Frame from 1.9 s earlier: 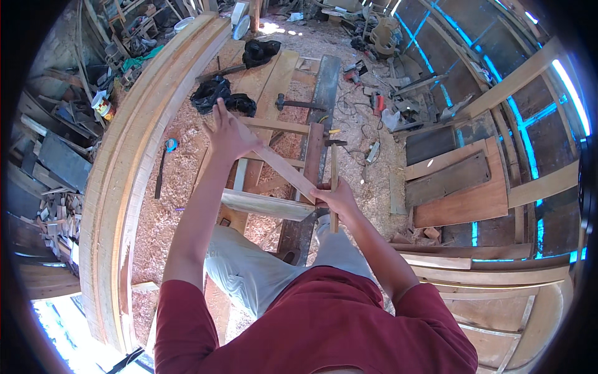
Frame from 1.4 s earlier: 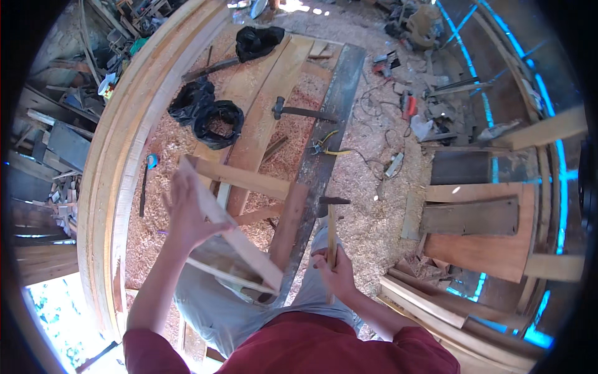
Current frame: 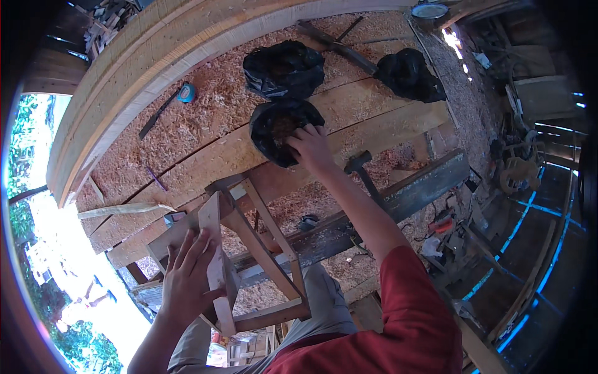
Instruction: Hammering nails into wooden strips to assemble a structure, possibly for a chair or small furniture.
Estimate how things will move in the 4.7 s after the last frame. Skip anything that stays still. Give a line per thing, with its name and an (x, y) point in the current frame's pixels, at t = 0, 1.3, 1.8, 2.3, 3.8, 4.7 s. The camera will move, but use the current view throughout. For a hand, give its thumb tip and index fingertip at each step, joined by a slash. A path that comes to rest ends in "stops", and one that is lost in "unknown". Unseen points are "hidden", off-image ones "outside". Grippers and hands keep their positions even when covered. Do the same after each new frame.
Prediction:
flat wooden strip with angled ends: (215, 262) (212, 258) (211, 257) (212, 257) (209, 266) (178, 266)
small dark nail: hidden hidden hidden (294, 122) (389, 194) (430, 192)
left hand: (227, 299)/(213, 245) (231, 295)/(205, 250) (232, 294)/(204, 249) (232, 295)/(204, 248) (228, 297)/(206, 231) (199, 297)/(162, 241)
right hand: (295, 151)/(289, 143) (289, 127)/(286, 121) (295, 122)/(294, 117) (294, 123)/(296, 119) (388, 200)/(389, 192) (429, 192)/(430, 188)

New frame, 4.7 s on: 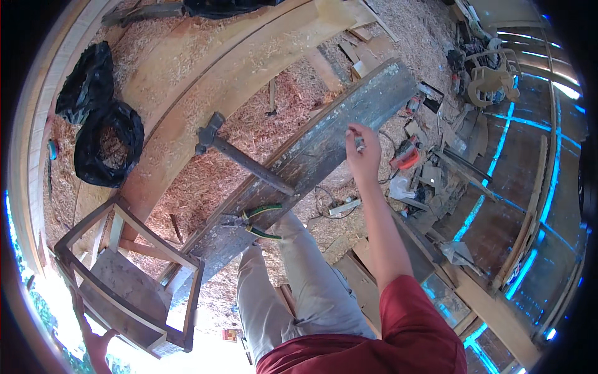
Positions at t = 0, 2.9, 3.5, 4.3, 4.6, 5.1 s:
small hammer with light wooden handle: (272, 97) (289, 111) (318, 153) (341, 320) (295, 345) (166, 364)
flat wooden strip with angled ends: (93, 311) (96, 314) (98, 321) (114, 299) (123, 295) (121, 302)
left hand: (118, 334)/(76, 294) (120, 338)/(75, 297) (125, 326)/(82, 277) (115, 307)/(72, 262) (122, 299)/(76, 255) (128, 308)/(85, 267)
right hand: (348, 132)/(349, 127) (289, 114)/(283, 107) (315, 158)/(319, 152) (335, 310)/(343, 296) (295, 331)/(298, 322) (170, 351)/(168, 350)

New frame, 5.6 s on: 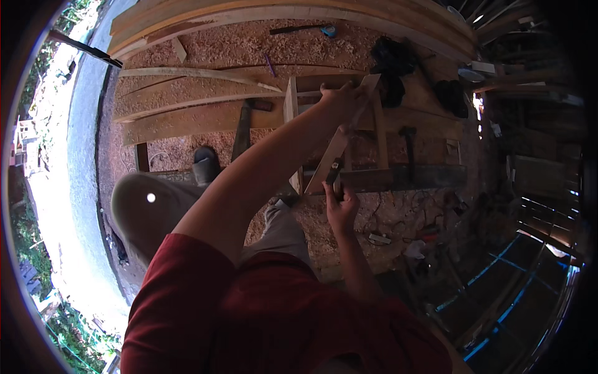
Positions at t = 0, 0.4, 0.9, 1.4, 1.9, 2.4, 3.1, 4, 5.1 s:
small hammer with light wooden handle: (336, 184) (331, 177) (329, 194) (328, 208) (325, 207) (326, 205) (326, 201) (331, 199) (312, 232)
left hand: (345, 139)/(366, 98) (343, 135)/(364, 97) (331, 155)/(337, 151) (319, 168)/(326, 166) (310, 189)/(315, 186) stops
right hand: (326, 186)/(330, 186) (324, 180)/(332, 177) (317, 193)/(327, 192) (317, 202)/(324, 204) (317, 202)/(323, 204) (317, 201)/(324, 204) (315, 198)/(322, 199) (319, 195)/(324, 194) (301, 234)/(312, 230)

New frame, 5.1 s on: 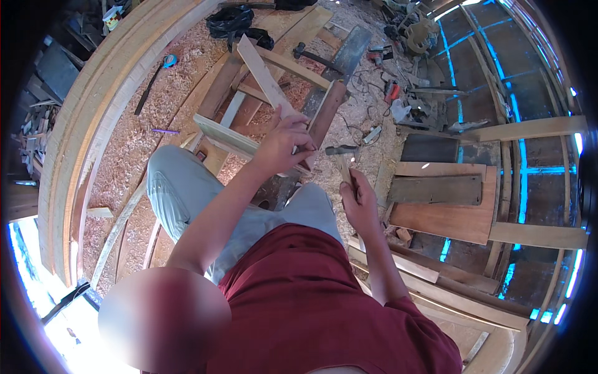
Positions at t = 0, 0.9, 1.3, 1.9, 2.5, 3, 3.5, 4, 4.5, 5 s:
small hammer with light wooden handle: (347, 175) (341, 170) (340, 169) (332, 169) (352, 170) (341, 166) (353, 169) (342, 166) (368, 167) (393, 225)
left hand: (308, 154)/(309, 150) (306, 157)/(307, 153) (306, 157)/(307, 153) (305, 155)/(306, 153) (304, 155)/(303, 153) (307, 154)/(307, 152) (307, 155)/(306, 154) (304, 155)/(304, 154) (303, 143)/(306, 135) (290, 79)/(291, 69)
right hand: (343, 186)/(345, 174) (342, 187)/(340, 162) (341, 186)/(340, 159) (338, 189)/(333, 161) (344, 187)/(349, 158) (342, 186)/(342, 158) (345, 185)/(346, 157) (340, 187)/(336, 157) (365, 180)/(376, 161) (385, 237)/(389, 226)

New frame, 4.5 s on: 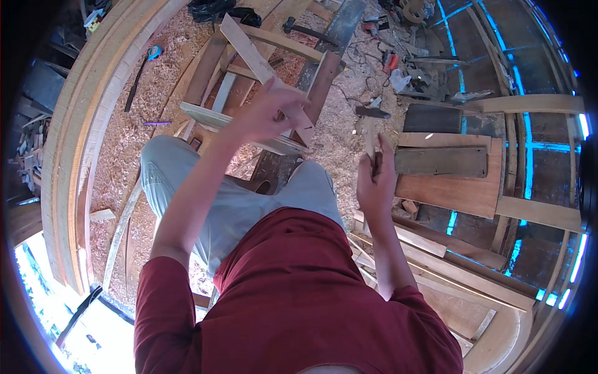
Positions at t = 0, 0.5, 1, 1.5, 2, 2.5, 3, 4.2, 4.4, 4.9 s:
small hammer with light wooden handle: (371, 140) (400, 201) (358, 182) (358, 186) (348, 162) (314, 119) (319, 116) (326, 111) (327, 114) (333, 117)
flat wooden strip with angled ends: (267, 78) (277, 76) (265, 74) (257, 87) (250, 89) (265, 80) (269, 78) (274, 75) stops
left hand: (299, 119)/(302, 111) (281, 53)/(281, 43) (257, 29)/(247, 11) (233, 20)/(227, 19) (224, 18)/(224, 9) (228, 18)/(225, 10) (229, 13)/(226, 6) stops
right hand: (368, 155)/(379, 134) (392, 214)/(396, 202) (358, 193)/(360, 179) (358, 198)/(357, 187) (341, 178)/(344, 168) (297, 140)/(311, 122) (303, 134)/(314, 118) (310, 130)/(320, 114) stops

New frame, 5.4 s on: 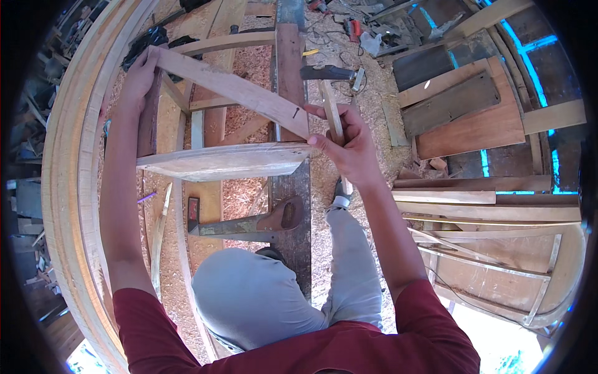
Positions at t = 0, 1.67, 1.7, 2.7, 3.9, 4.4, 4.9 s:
small hammer with light wooden handle: (333, 114) (343, 131) (343, 131) (337, 136) (339, 144) (334, 135) (344, 147)
left hand: (156, 49)/(161, 49) (151, 58)/(159, 52) (151, 58)/(160, 51) (221, 66)/(215, 68) (229, 70)/(218, 76) (243, 47)/(231, 50) (286, 63)/(270, 74)
right hand: (310, 137)/(317, 112) (312, 148)/(328, 137) (313, 148)/(329, 137) (310, 150)/(325, 142) (313, 157)/(324, 144) (310, 146)/(320, 133) (320, 156)/(331, 143)

